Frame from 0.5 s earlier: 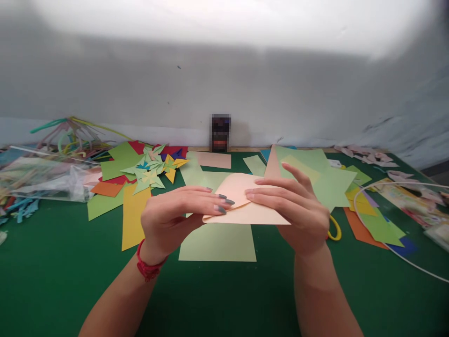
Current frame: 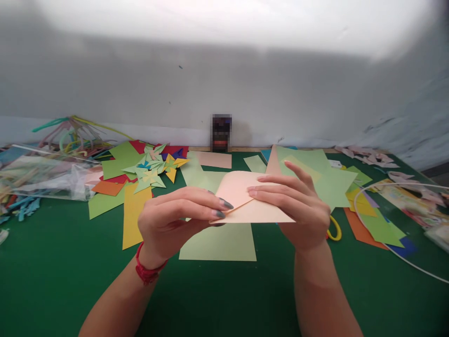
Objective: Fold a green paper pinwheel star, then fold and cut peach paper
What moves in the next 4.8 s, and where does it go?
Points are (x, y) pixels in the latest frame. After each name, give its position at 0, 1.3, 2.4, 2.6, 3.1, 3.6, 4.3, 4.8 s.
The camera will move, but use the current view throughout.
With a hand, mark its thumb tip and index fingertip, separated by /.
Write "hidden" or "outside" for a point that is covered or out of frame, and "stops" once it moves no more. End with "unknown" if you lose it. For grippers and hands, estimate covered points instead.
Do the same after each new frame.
folded peach paper sheet: (246, 201) (245, 201) (248, 210) (251, 212) (253, 224) (243, 210) (232, 214) (233, 205)
left hand: (221, 220)/(223, 221) (220, 222)/(220, 207) unknown
right hand: (265, 200)/(252, 200) (262, 198)/(252, 199) (269, 205)/(252, 206) (276, 207)/(255, 206) (274, 215)/(254, 213) (254, 206)/(248, 209) (243, 202)/(242, 199) (248, 193)/(245, 191)

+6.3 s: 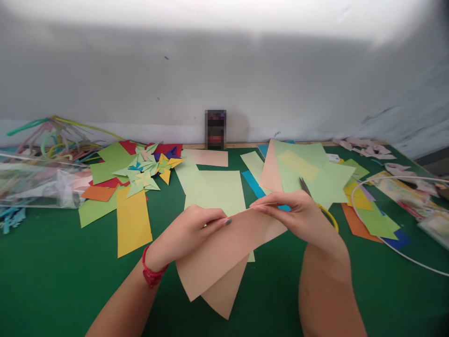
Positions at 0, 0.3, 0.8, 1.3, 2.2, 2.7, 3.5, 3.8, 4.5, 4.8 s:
folded peach paper sheet: (223, 253) (224, 259) (233, 237) (220, 247) (233, 200) (235, 216) (229, 226) (229, 228) (230, 231) (229, 231)
left hand: (226, 220)/(226, 231) (226, 222)/(223, 232) (223, 220)/(220, 227) (222, 219)/(226, 223) (209, 199)/(205, 176) (205, 201)/(206, 188) (219, 246)/(218, 220) (195, 236)/(188, 214) (216, 237)/(217, 216) (217, 237)/(224, 217)
right hand: (260, 207)/(252, 212) (263, 207)/(256, 213) (273, 200)/(267, 204) (244, 216)/(240, 214) (257, 190)/(253, 200) (250, 200)/(250, 209) (246, 219)/(240, 209) (245, 220)/(240, 210) (246, 221)/(242, 214) (238, 223)/(234, 203)

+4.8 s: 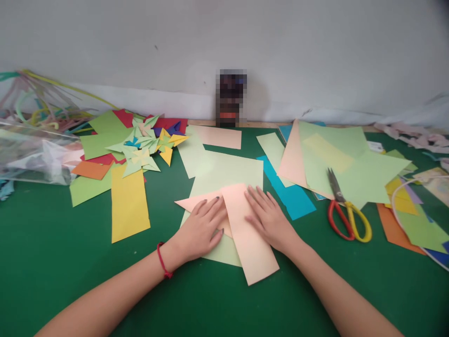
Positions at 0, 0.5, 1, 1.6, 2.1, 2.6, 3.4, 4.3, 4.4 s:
folded peach paper sheet: (237, 225) (236, 223) (236, 220) (250, 222) (247, 219) stops
left hand: (223, 229)/(233, 207) (233, 226)/(239, 204) (230, 222)/(239, 206) (240, 216)/(248, 210) (243, 211)/(248, 193) stops
right hand: (248, 216)/(245, 193) (242, 222)/(242, 194) (244, 222)/(246, 191) (274, 198)/(262, 190) (270, 197)/(259, 186) (264, 200)/(254, 186) (258, 199)/(247, 185) (261, 198)/(253, 184) (262, 198)/(253, 184)

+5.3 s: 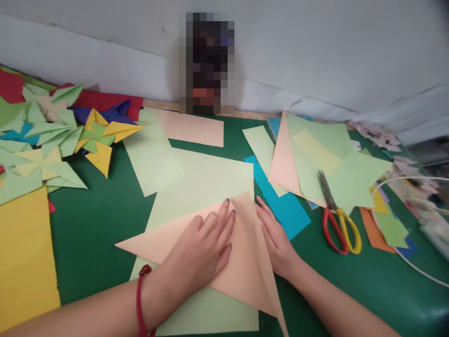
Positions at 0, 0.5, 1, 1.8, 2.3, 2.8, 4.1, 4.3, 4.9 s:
folded peach paper sheet: (235, 257) (236, 257) (236, 260) (223, 263) (220, 263) (220, 263) (219, 265) (219, 268) (223, 268)
left hand: (230, 243)/(236, 213) (231, 243)/(238, 213) (231, 243)/(233, 222) (184, 216)/(187, 197) (199, 217)/(204, 199) (198, 217)/(205, 203) (196, 218)/(206, 207) (208, 229)/(224, 212) (215, 240)/(232, 215)
right hand: (254, 221)/(242, 200) (251, 224)/(240, 201) (247, 226)/(234, 202) (225, 249)/(231, 206) (224, 250)/(231, 207) (225, 246)/(227, 208) (223, 242)/(224, 209) (223, 243)/(224, 209) (229, 240)/(229, 215)

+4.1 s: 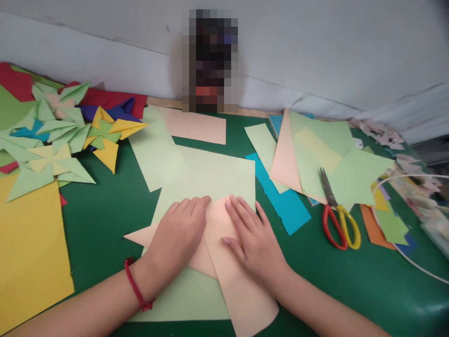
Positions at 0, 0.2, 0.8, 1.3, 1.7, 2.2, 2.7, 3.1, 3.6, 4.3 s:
left hand: (199, 213)/(208, 202) (211, 223)/(226, 207) (218, 234)/(234, 210) (226, 238)/(233, 208) (226, 238)/(235, 208) unknown
right hand: (225, 236)/(226, 204) (225, 237)/(226, 205) (231, 234)/(231, 210) (239, 229)/(231, 205) (249, 219)/(232, 206) (247, 219)/(231, 202) (244, 214)/(231, 195) (257, 227)/(238, 215) (292, 264)/(259, 263) (285, 277)/(256, 269)

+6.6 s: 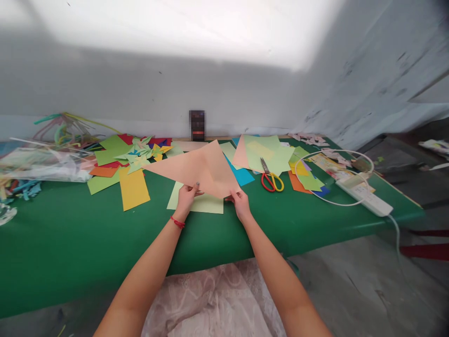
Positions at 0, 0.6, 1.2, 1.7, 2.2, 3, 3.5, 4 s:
folded peach paper sheet: (203, 169) (208, 174) (202, 173) (202, 174) (209, 173) (215, 188) (218, 191) (221, 190)
left hand: (200, 182)/(198, 184) (205, 185)/(203, 186) (198, 180)/(195, 175) (160, 171)/(173, 169) (158, 171)/(166, 167) (184, 198)/(186, 194) (213, 197)/(215, 185) (213, 198)/(215, 186)
right hand: (231, 189)/(228, 188) (239, 186)/(235, 183) (227, 190)/(223, 192) (229, 189)/(224, 190) (231, 188)/(227, 191) (218, 183)/(220, 184) (216, 177)/(221, 179) (216, 174)/(220, 178)

